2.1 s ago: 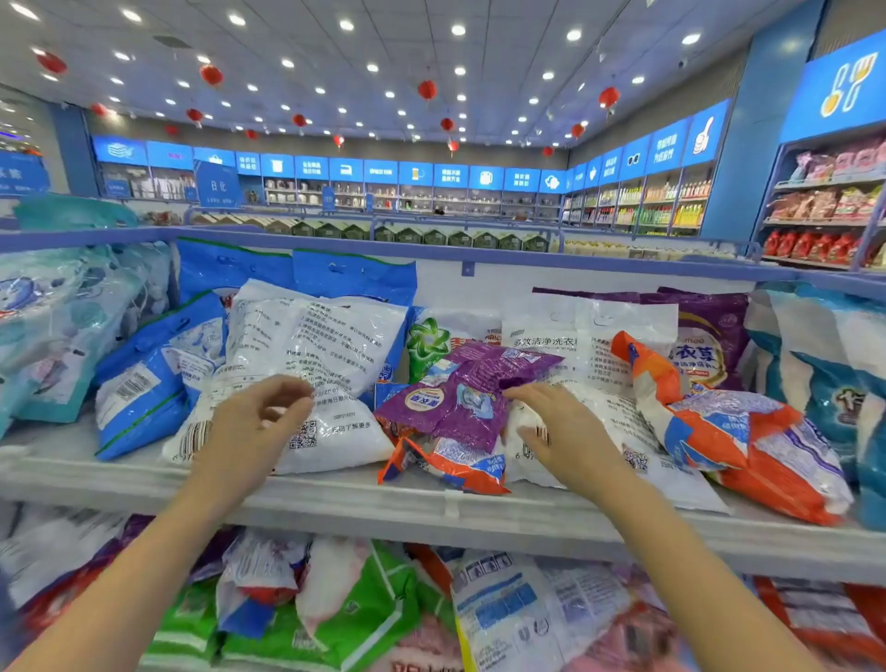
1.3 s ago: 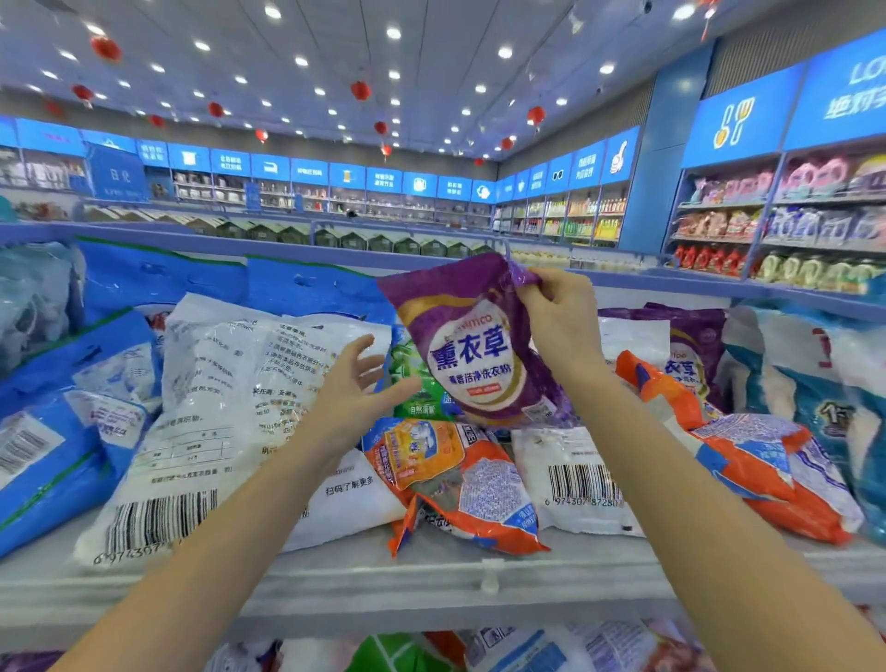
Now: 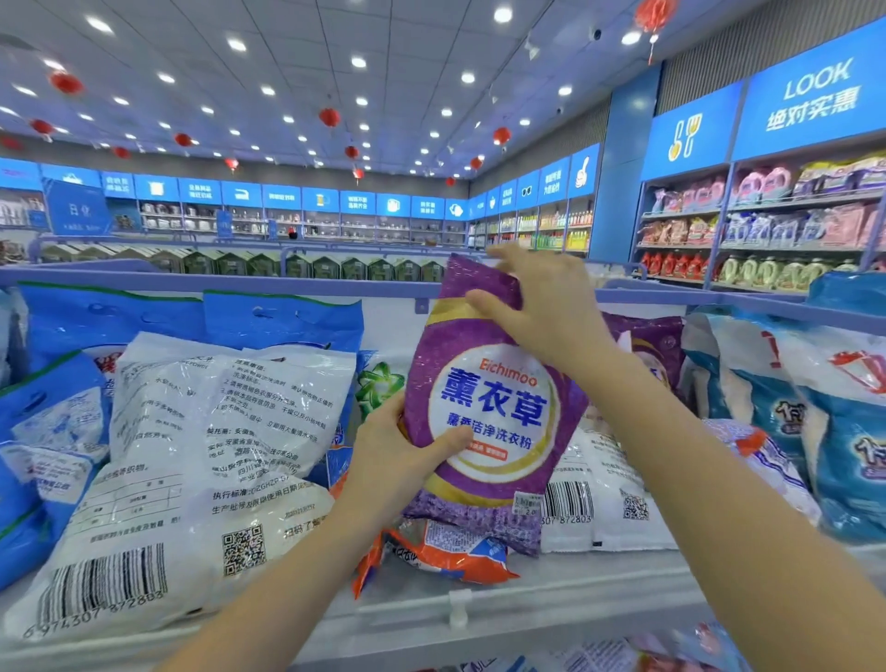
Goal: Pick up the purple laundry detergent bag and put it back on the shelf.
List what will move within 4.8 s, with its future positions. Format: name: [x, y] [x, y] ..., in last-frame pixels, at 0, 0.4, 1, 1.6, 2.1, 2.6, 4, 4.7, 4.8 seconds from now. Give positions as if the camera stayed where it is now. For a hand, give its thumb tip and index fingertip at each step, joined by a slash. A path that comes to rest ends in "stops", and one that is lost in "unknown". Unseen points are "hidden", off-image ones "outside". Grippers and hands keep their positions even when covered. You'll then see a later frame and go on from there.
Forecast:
purple lavender detergent bag: [491, 409] [507, 406] [559, 324] [668, 290] [672, 305] [673, 370] [647, 386] [672, 381] [688, 380]
orange Tide detergent bag: [741, 446] [741, 446] [741, 446] [738, 441] [735, 475] [752, 494] [676, 515] stops
left hand: [470, 431]/[447, 399] [473, 460]/[469, 430] [539, 367]/[533, 363] [654, 323]/[641, 324] [651, 336]/[649, 342] [649, 400]/[630, 377] [612, 387]/[618, 396] [614, 354]/[609, 361] [576, 343]/[573, 349]
right hand: [465, 291]/[487, 261] [475, 265]/[492, 286] [704, 345]/[699, 345] [728, 463]/[704, 425] [776, 485]/[737, 453] [810, 496]/[792, 451] [650, 398]/[653, 348] [659, 397]/[639, 361] [685, 390]/[657, 364]

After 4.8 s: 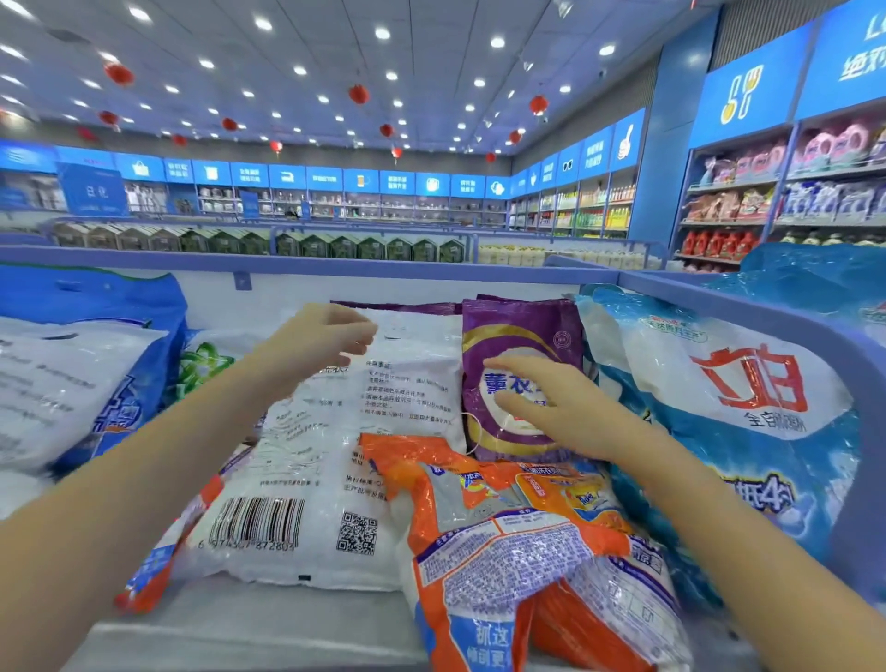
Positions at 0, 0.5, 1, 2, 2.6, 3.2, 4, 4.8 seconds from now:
white washing powder bag: [339, 443] [343, 445] [343, 442] [238, 371] [287, 364] [266, 297] [173, 353] [276, 277]
orange Tide detergent bag: [485, 540] [467, 551] [456, 484] [96, 589] stops
left hand: [375, 326]/[377, 334] [312, 406]/[259, 439] [309, 402]/[293, 397] [285, 441]/[235, 369] [198, 408]/[210, 362] [125, 318]/[196, 329] [46, 346]/[115, 380] [120, 297]/[203, 322]
right hand: [492, 389]/[481, 356] [482, 566]/[464, 498] [462, 448]/[480, 441] [147, 260]/[312, 244] [374, 161]/[403, 203] [440, 149]/[416, 189] [351, 192]/[339, 203] [382, 472]/[421, 423]

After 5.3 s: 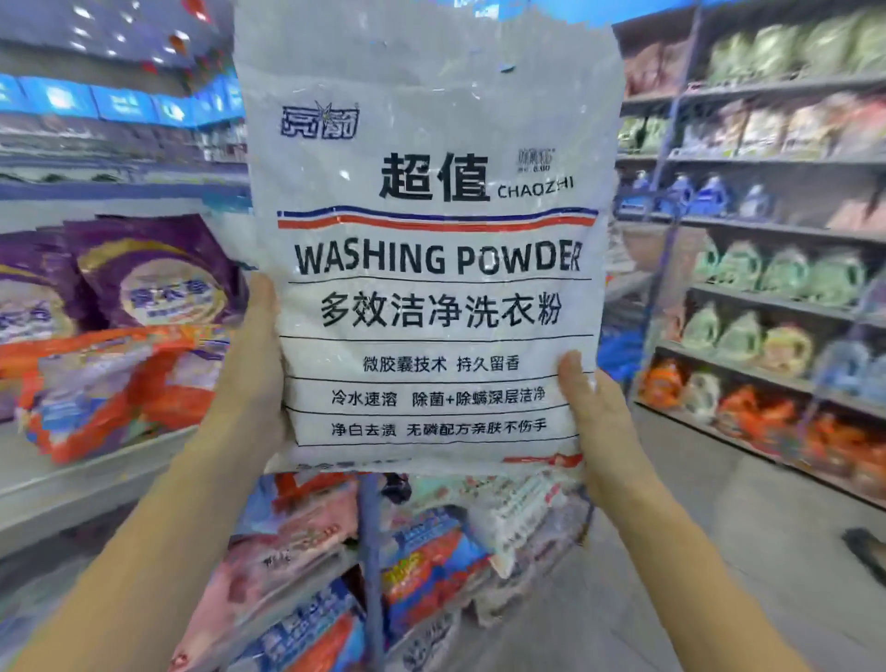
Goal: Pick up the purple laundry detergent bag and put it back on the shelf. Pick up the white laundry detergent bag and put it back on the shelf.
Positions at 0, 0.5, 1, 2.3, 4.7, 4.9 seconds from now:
white washing powder bag: [432, 249] [733, 277] [684, 240] [610, 179] hidden hidden
left hand: [263, 270]/[333, 280] [652, 328]/[634, 329] [639, 280]/[632, 269] [602, 202]/[591, 202] unknown
right hand: [557, 351]/[526, 353] [839, 355]/[793, 360] [741, 289]/[714, 295] [633, 198]/[613, 205] unknown

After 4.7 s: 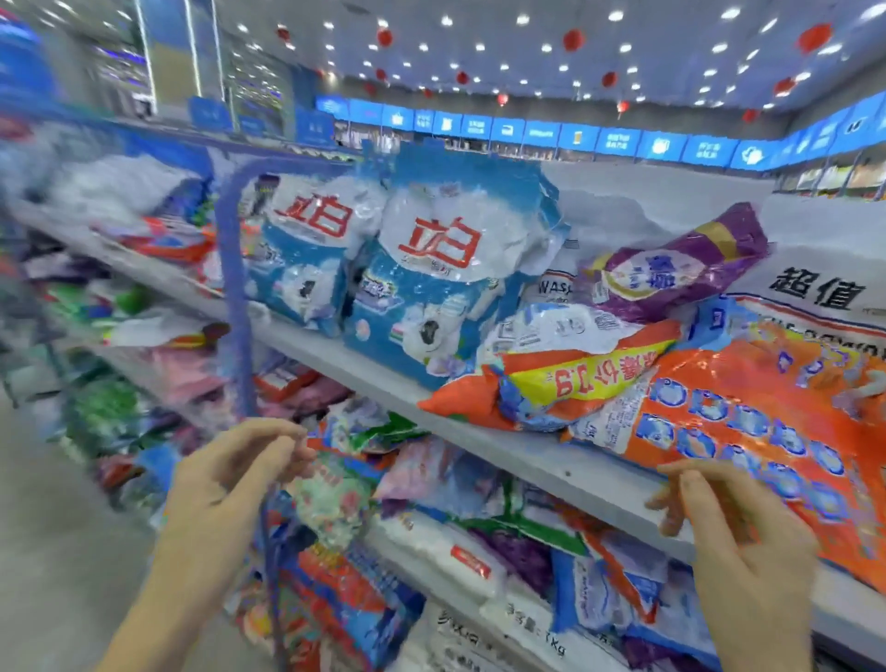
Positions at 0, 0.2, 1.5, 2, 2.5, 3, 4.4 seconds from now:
orange Tide detergent bag: [173, 242] [173, 242] [173, 242] [173, 242] [172, 234] [198, 217] [9, 182]

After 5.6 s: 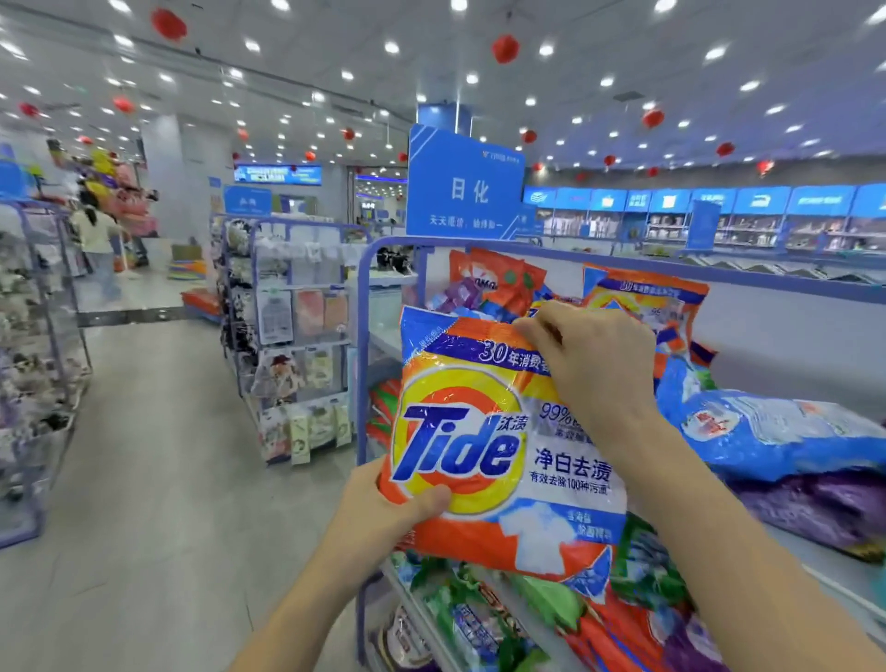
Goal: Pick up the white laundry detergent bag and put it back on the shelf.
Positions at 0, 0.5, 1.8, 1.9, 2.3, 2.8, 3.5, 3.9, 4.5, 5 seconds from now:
orange Tide detergent bag: [505, 450] [490, 254] [540, 317] [534, 313] [504, 300] stops
white washing powder bag: [538, 372] [538, 372] [538, 372] [538, 372] [538, 372] [549, 330] [570, 308] [553, 331] [560, 297] [583, 265]
left hand: [460, 509]/[451, 469] [464, 275]/[459, 277] [527, 309]/[525, 305] [525, 298]/[524, 289] [492, 289]/[495, 278] [491, 295]/[488, 286] [503, 297]/[523, 301] [509, 314]/[530, 317] [520, 315]/[516, 311] [526, 288]/[526, 295]
right hand: [518, 319]/[555, 347] [547, 231]/[563, 221] [571, 303]/[573, 317] [570, 290]/[572, 302] [463, 362]/[496, 332] [544, 302]/[551, 329] [625, 262]/[624, 267] [557, 230]/[584, 201] [567, 198]/[584, 201] [660, 181]/[645, 218]

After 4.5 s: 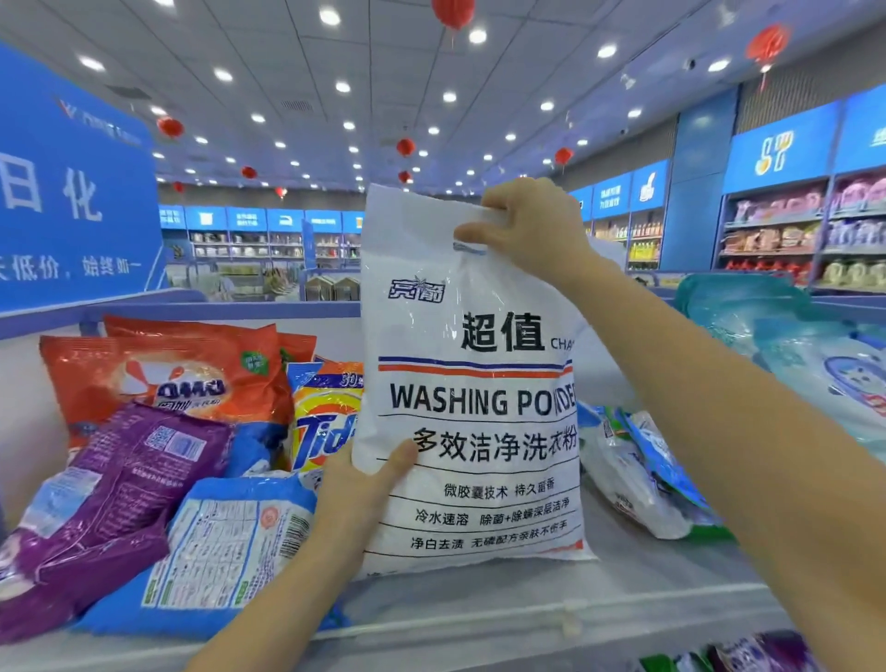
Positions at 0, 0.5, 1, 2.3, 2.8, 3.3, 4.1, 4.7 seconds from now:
white washing powder bag: [473, 388] [525, 335] outside outside outside outside outside outside
left hand: [412, 443]/[399, 439] [455, 397]/[446, 408] outside/[875, 502] outside outside outside outside outside
right hand: [452, 227]/[501, 234] [690, 214]/[693, 264] outside unknown

